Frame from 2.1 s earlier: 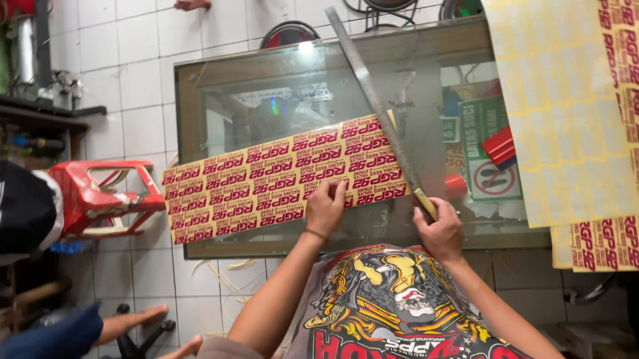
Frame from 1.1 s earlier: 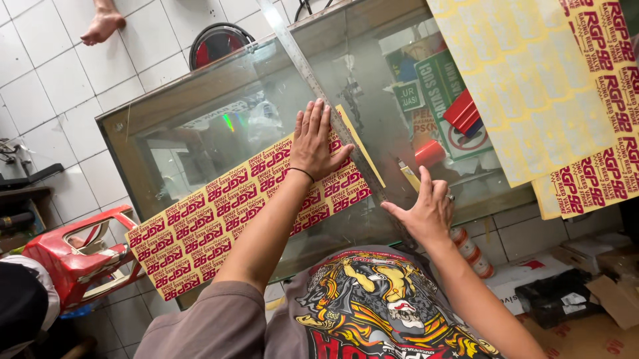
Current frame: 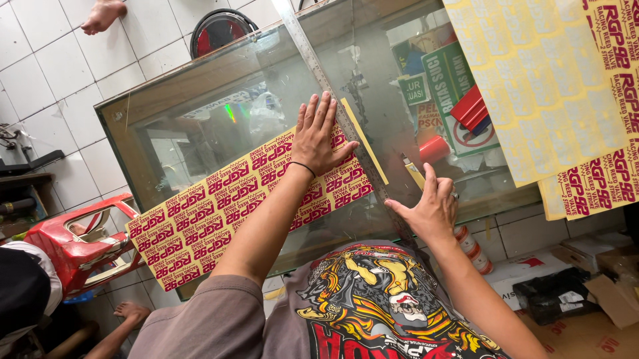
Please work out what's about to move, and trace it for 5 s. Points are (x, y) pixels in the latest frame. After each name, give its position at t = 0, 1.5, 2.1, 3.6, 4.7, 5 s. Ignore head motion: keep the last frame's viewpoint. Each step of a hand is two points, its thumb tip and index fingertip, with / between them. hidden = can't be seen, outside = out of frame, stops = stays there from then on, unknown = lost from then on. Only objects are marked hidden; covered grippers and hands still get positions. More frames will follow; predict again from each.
long steel ruler: (339, 116) (313, 78) (314, 73) (313, 74) (349, 115) (351, 117)
yellow utility knife: (414, 174) (409, 114) (411, 112) (408, 114) (357, 108) (377, 141)
left hand: (361, 150)/(336, 106) (345, 106)/(307, 66) (344, 103)/(306, 63) (344, 105)/(306, 65) (371, 161)/(344, 104) (375, 162)/(345, 103)
right hand: (389, 210)/(429, 170) (391, 162)/(423, 106) (391, 159)/(423, 103) (387, 161)/(421, 106) (362, 123)/(362, 110) (382, 158)/(381, 143)

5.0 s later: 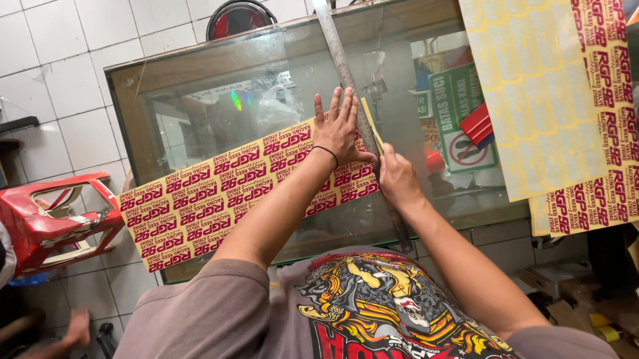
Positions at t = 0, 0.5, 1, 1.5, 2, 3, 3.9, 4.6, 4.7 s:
yellow sticker sheet with red logos: (250, 189) (250, 189) (253, 184) (254, 188) (254, 186) (252, 185) (268, 180) (265, 192) (288, 187)
long steel ruler: (361, 120) (366, 126) (350, 133) (345, 132) (344, 137) (370, 90) (336, 95) (359, 72) (376, 75)
yellow utility knife: (381, 148) (410, 219) (427, 129) (421, 159) (428, 245) (455, 150) (391, 137) (399, 127) (420, 132)
short yellow paper strip: (370, 122) (370, 122) (370, 122) (399, 132) hidden hidden hidden hidden hidden
left hand: (379, 166)/(357, 106) (380, 170)/(357, 107) (371, 181)/(346, 128) (365, 183)/(344, 129) (361, 183)/(348, 142) (304, 185)/(271, 177) (133, 229)/(117, 244) (121, 251)/(128, 260) (144, 240)/(150, 247)
right hand: (384, 165)/(385, 150) (413, 240)/(414, 223) (392, 158)/(437, 132) (418, 175)/(424, 175) (407, 252)/(426, 251) (442, 173)/(454, 152) (387, 166)/(396, 153) (385, 152)/(399, 148) (405, 156)/(420, 149)

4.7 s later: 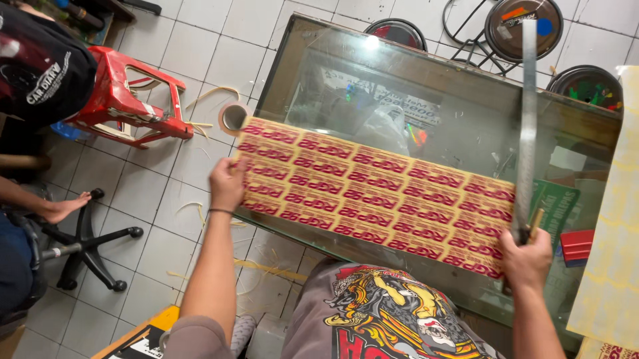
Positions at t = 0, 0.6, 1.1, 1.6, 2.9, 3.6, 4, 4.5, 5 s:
yellow sticker sheet with red logos: (374, 195) (386, 197) (387, 189) stops
long steel ruler: (526, 155) (387, 146) (366, 146) (372, 153) (374, 150) (375, 150) (369, 144) stops
yellow utility knife: (535, 224) (470, 207) (469, 179) (451, 202) (454, 204) stops
left hand: (246, 164)/(243, 173) (292, 151)/(272, 142) (323, 137)/(281, 121) (326, 137)/(282, 119) (326, 134)/(284, 116) (325, 134)/(282, 115) (333, 133)/(289, 111) stops
right hand: (507, 236)/(523, 238) (464, 220)/(470, 206) (453, 200)/(470, 175) (454, 212)/(460, 194) (452, 214)/(462, 195) (453, 214)/(462, 195) (457, 209)/(466, 193) stops

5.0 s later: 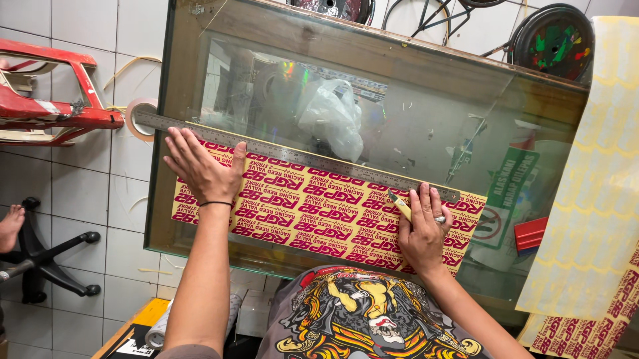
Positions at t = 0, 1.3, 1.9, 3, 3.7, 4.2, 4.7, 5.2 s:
long steel ruler: (295, 157) (290, 159) (290, 159) (318, 169) (315, 170) (313, 170) (319, 174) (333, 181)
yellow utility knife: (402, 207) (306, 143) (207, 123) (323, 154) (322, 158) (320, 158) (372, 178) (427, 189)
left hand: (248, 149)/(186, 134) (253, 156)/(188, 138) (251, 157)/(185, 134) (367, 188)/(310, 171) (381, 193)/(307, 171) (379, 191)/(307, 172) (383, 195)/(308, 174) (406, 204)/(359, 185)
right hand: (404, 218)/(412, 197) (310, 166)/(306, 138) (227, 141)/(233, 137) (345, 167)/(345, 164) (339, 163)/(344, 164) (340, 163)/(344, 165) (392, 196)/(389, 187) (447, 206)/(443, 196)

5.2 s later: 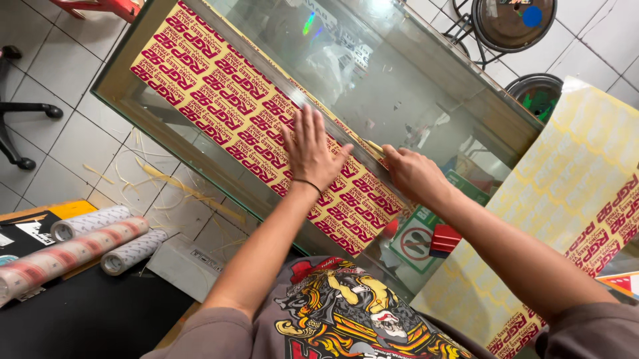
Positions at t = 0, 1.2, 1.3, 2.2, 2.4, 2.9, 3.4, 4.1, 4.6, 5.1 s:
long steel ruler: (298, 97) (313, 106) (312, 107) (313, 104) (314, 107) (312, 106) (430, 116) (326, 126) (333, 128) (332, 127)
yellow utility knife: (377, 149) (377, 142) (377, 143) (450, 199) (416, 171) (404, 155) (433, 124) (358, 153) (361, 151) (358, 147)
long thin translucent offcut strip: hidden hidden hidden hidden (365, 156) (365, 156) (344, 124) outside (41, 57) hidden
left hand: (353, 150)/(320, 117) (397, 187)/(349, 143) (395, 187)/(349, 144) (393, 188)/(349, 143) (387, 195)/(345, 149) (343, 197)/(330, 158) (360, 133)/(349, 128) outside (73, 78)/(47, 68) (60, 47)/(47, 37)
right hand: (388, 170)/(389, 163) (394, 157)/(392, 160) (395, 158)/(390, 161) (453, 219)/(456, 205) (409, 195)/(424, 187) (406, 178)/(414, 174) (402, 143)/(403, 144) (352, 174)/(362, 164) (349, 172)/(366, 161) (351, 165)/(367, 153)

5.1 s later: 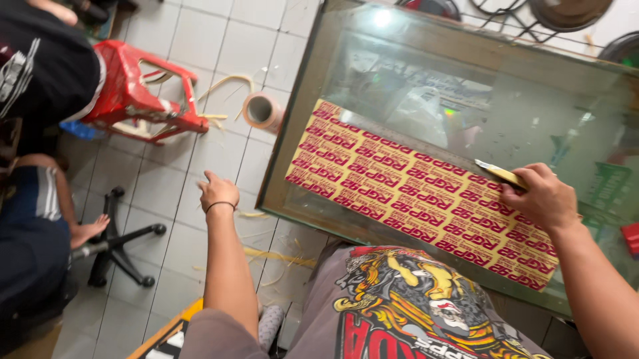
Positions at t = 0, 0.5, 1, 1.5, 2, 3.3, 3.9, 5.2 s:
yellow sticker sheet with red logos: (421, 193) (421, 193) (421, 193) (427, 191) (432, 183) outside outside outside
long steel ruler: (464, 165) (471, 130) (494, 127) stops
yellow utility knife: (502, 175) (536, 139) (542, 144) stops
left hand: (225, 185)/(212, 181) (239, 181)/(240, 175) (232, 168)/(229, 188) (249, 164)/(241, 168) (252, 180)/(244, 175) outside outside outside
right hand: (506, 194)/(515, 177) (532, 156)/(546, 145) (540, 220)/(587, 225) (533, 244)/(591, 254) (559, 240)/(551, 231) outside outside outside

